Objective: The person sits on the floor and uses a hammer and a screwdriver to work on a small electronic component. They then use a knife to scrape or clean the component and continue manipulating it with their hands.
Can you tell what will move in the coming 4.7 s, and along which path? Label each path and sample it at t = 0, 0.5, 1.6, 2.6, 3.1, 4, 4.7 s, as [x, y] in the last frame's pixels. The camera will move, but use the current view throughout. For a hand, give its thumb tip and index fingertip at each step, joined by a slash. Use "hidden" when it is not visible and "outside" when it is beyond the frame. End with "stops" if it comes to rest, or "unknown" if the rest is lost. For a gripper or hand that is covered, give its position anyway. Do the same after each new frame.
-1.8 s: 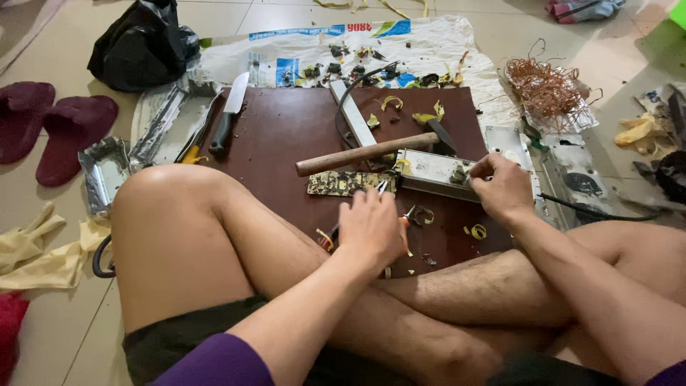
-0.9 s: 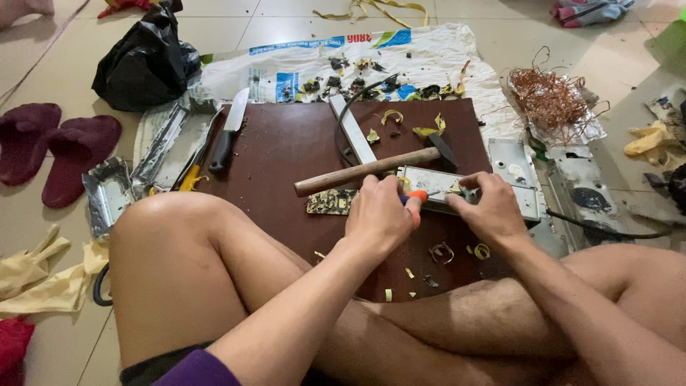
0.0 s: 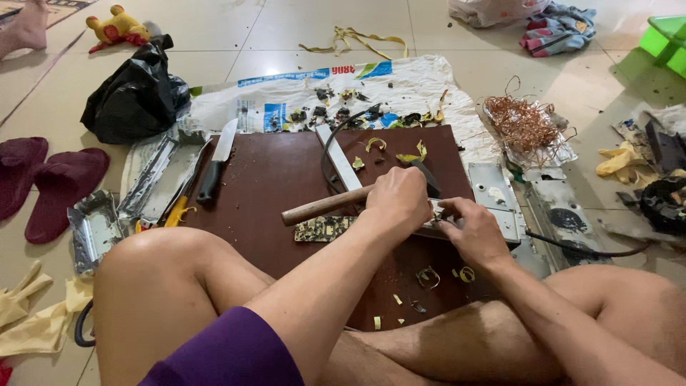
small black and yellow electronic component: [439, 216] [439, 215] hidden hidden [424, 217] hidden hidden
left hand: [423, 203]/[416, 202] [419, 209]/[415, 202] [433, 191]/[431, 190] [430, 189]/[433, 190] [404, 189]/[406, 192] [431, 198]/[430, 195] [429, 190]/[434, 192]
right hand: [441, 222]/[438, 205] [432, 222]/[433, 212] [429, 210]/[434, 207] [426, 211]/[439, 217] [440, 214]/[440, 194] [425, 219]/[426, 213] [438, 218]/[439, 219]

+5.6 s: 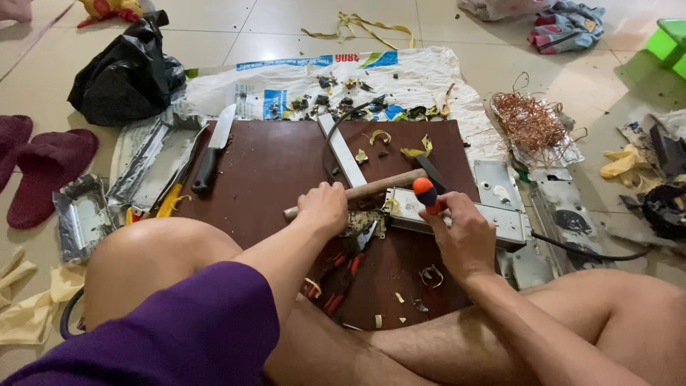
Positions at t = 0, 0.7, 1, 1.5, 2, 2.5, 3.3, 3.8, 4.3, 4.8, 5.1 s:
wooden-handled hammer: [370, 189] [397, 181] [389, 220] [396, 211] [427, 183] stops
orange and blue screwdriver: [429, 199] [462, 190] [460, 186] [469, 191] [475, 194] [494, 193] [480, 194] [482, 192] [482, 194] [465, 186] [457, 201]
small black and yellow electronic component: hidden [432, 217] [432, 217] [432, 217] hidden hidden hidden [444, 210] stops
left hand: [343, 204]/[333, 196] [393, 224]/[393, 255] [405, 246]/[391, 286] [393, 238]/[378, 229] [443, 208]/[428, 205] [435, 221]/[434, 205] [425, 212]/[431, 217] [424, 207]/[434, 217] [423, 204]/[432, 214] [423, 206]/[432, 215] [433, 216]/[434, 209]
right hand: [419, 211]/[435, 209] [441, 205]/[456, 196] [436, 202]/[454, 194] [447, 203]/[465, 195] [452, 205]/[467, 198] [458, 198]/[476, 195] [453, 203]/[472, 201] [450, 199]/[472, 201] [451, 200]/[475, 199] [443, 198]/[463, 191] [447, 221]/[461, 203]

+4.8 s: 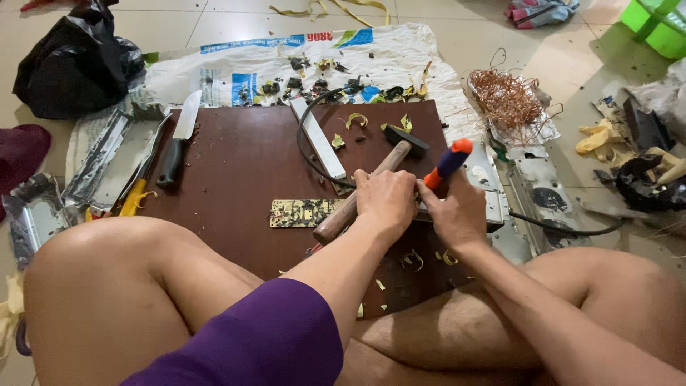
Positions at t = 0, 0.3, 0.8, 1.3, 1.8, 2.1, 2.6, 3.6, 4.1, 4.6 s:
orange and blue screwdriver: [442, 172] [434, 187] [479, 179] [467, 175] [475, 172] [462, 172] [462, 173] [454, 177] [452, 178] [464, 177]
left hand: [399, 193]/[409, 202] [410, 203]/[412, 196] [406, 205]/[404, 189] [404, 206]/[415, 186] [417, 204]/[423, 187] [413, 205]/[420, 192] [411, 203]/[422, 194] [411, 197]/[413, 187] [388, 179]/[370, 184] [433, 230]/[402, 248]
right hand: [420, 185]/[440, 176] [425, 208]/[438, 189] [448, 186]/[466, 185] [431, 183]/[447, 177] [444, 185]/[461, 175] [437, 187]/[457, 174] [437, 190]/[450, 175] [437, 194]/[445, 179] [434, 192]/[443, 175] [432, 199]/[443, 181]

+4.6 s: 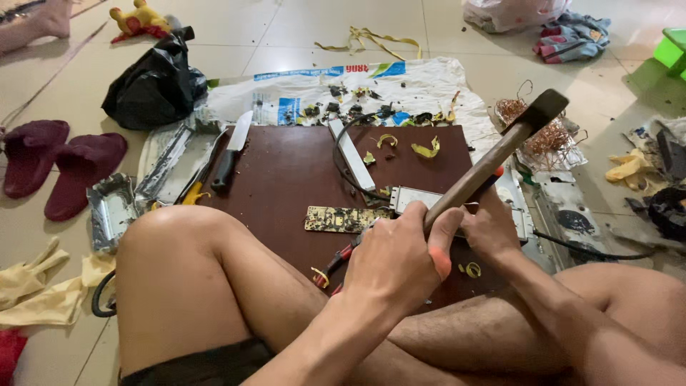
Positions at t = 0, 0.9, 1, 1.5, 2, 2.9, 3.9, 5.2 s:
wooden-handled hammer: [480, 172] [449, 186] [449, 178] [495, 180] [520, 164] [485, 159] [398, 196] [378, 220]
orange and blue screwdriver: [486, 187] [474, 188] [472, 188] [469, 186] [483, 178] [490, 175] [521, 209] [520, 221]
left hand: [453, 212]/[427, 236] [457, 227]/[432, 224] [441, 239]/[427, 224] [444, 257]/[444, 238] [478, 259]/[467, 231] [453, 245]/[440, 219] [393, 230]/[380, 221] [425, 266]/[418, 250]
right hand: [455, 205]/[466, 190] [455, 204]/[464, 196] [456, 203]/[463, 195] [455, 209]/[459, 207] [449, 205]/[454, 210] [456, 214]/[468, 201] [489, 222]/[501, 225] [419, 249]/[422, 261]

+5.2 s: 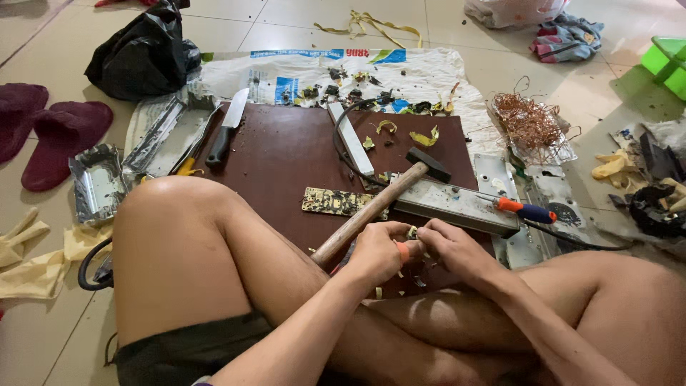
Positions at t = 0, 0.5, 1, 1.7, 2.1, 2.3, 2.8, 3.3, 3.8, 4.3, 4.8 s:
wooden-handled hammer: [379, 202] [379, 202] [379, 202] [379, 202] [379, 202] [379, 202] [377, 174] [390, 173] stops
red and black pliers: [347, 256] [347, 256] [347, 256] [347, 256] [358, 237] [361, 229] [373, 207] [361, 224] [397, 220] [405, 227] [409, 231]
small black and yellow electronic component: [413, 233] [418, 229] [412, 231] [414, 235] [420, 237] [426, 232] [445, 219] [447, 218] [443, 211] stops
left hand: [425, 248]/[417, 233] [430, 229]/[423, 225] [422, 250]/[417, 224] [421, 254]/[416, 232] [424, 235]/[409, 228] [415, 237]/[412, 229] [372, 212]/[366, 209] [360, 231]/[337, 229] [385, 254]/[387, 219] [386, 261]/[393, 229] [396, 255]/[397, 239]
right hand: [419, 232]/[420, 244] [438, 222]/[433, 235] [414, 235]/[413, 227] [419, 234]/[420, 233] [413, 245]/[411, 235] [408, 247]/[408, 238] [439, 217]/[446, 213] [451, 214]/[453, 211] [442, 211]/[449, 211] [447, 207]/[451, 206] [450, 202]/[444, 217]

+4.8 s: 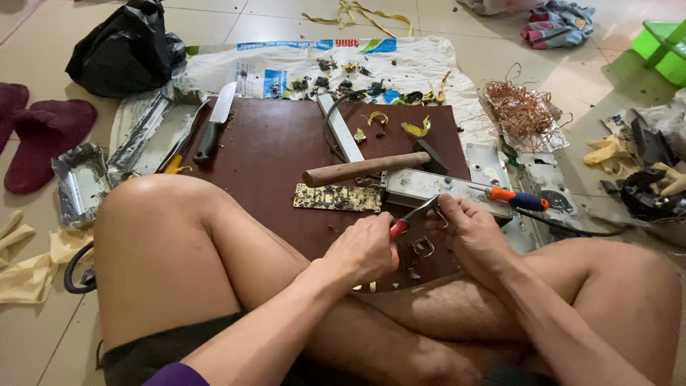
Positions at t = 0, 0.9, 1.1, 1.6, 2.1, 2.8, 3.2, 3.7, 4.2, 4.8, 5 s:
red and black pliers: [401, 224] [390, 200] [422, 150] [406, 195] [402, 208] [387, 221] [382, 233] [349, 245] stops
small black and yellow electronic component: [437, 204] [423, 179] [465, 110] [424, 186] [435, 192] [436, 203] [411, 227] [419, 236] [419, 232] [418, 228] [414, 222]
left hand: [388, 249]/[389, 233] [382, 226]/[378, 214] [413, 182]/[412, 164] [391, 207]/[384, 200] [401, 222]/[383, 217] [382, 248]/[372, 226] [386, 259]/[362, 230] [403, 252]/[405, 230] [419, 242]/[416, 223] [420, 238]/[411, 227] [418, 233]/[403, 217]
right hand: [441, 193]/[435, 209] [455, 192]/[444, 207] [462, 193]/[449, 204] [463, 201]/[455, 203] [447, 195]/[445, 201] [445, 204]/[434, 205] [418, 226]/[421, 221] [469, 271]/[485, 266] [485, 273]/[496, 264] [480, 277]/[500, 278] [483, 264]/[497, 274]

